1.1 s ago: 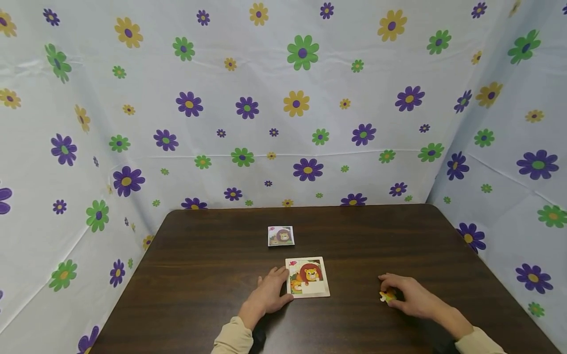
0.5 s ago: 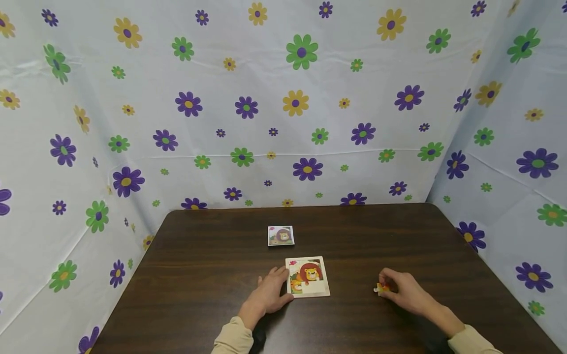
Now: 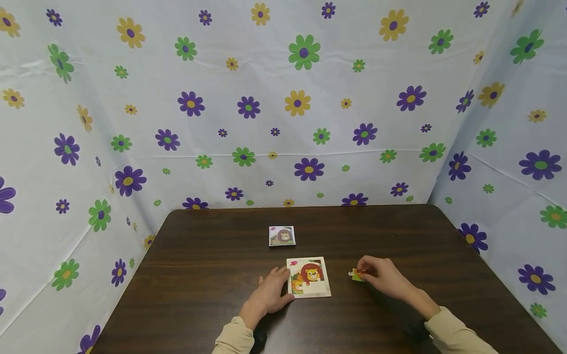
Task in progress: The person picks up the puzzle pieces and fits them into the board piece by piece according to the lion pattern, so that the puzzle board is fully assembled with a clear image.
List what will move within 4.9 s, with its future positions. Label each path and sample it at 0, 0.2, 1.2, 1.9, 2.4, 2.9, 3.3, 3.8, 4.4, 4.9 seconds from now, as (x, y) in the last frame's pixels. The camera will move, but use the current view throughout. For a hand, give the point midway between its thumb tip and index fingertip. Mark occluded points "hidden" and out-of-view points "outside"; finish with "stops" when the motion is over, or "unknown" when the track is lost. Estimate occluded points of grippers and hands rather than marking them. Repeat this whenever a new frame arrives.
yellow and green puzzle piece: (357, 275) (341, 273) (310, 282) (309, 284) (308, 287) stops
right hand: (360, 278) (345, 275) (308, 287) (308, 287) (308, 288) (310, 290) (320, 288) (348, 286) (376, 290) (391, 295)

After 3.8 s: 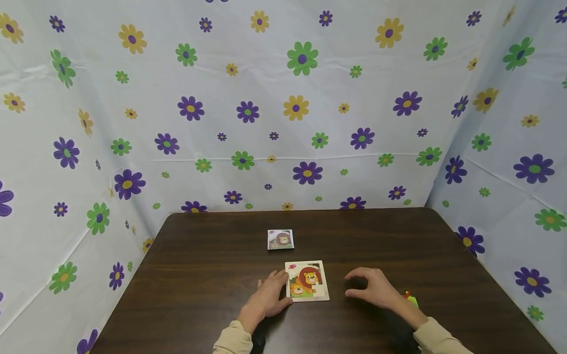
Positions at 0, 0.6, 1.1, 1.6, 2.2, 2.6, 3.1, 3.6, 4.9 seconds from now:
green and red corner puzzle piece: (411, 299) (411, 299) (411, 299) (411, 299) (411, 294) (410, 294) (407, 293) (378, 281) (320, 287)
right hand: (346, 289) (375, 293) (389, 298) (402, 304) (408, 298) (410, 299) (406, 297) (380, 280) (319, 286)

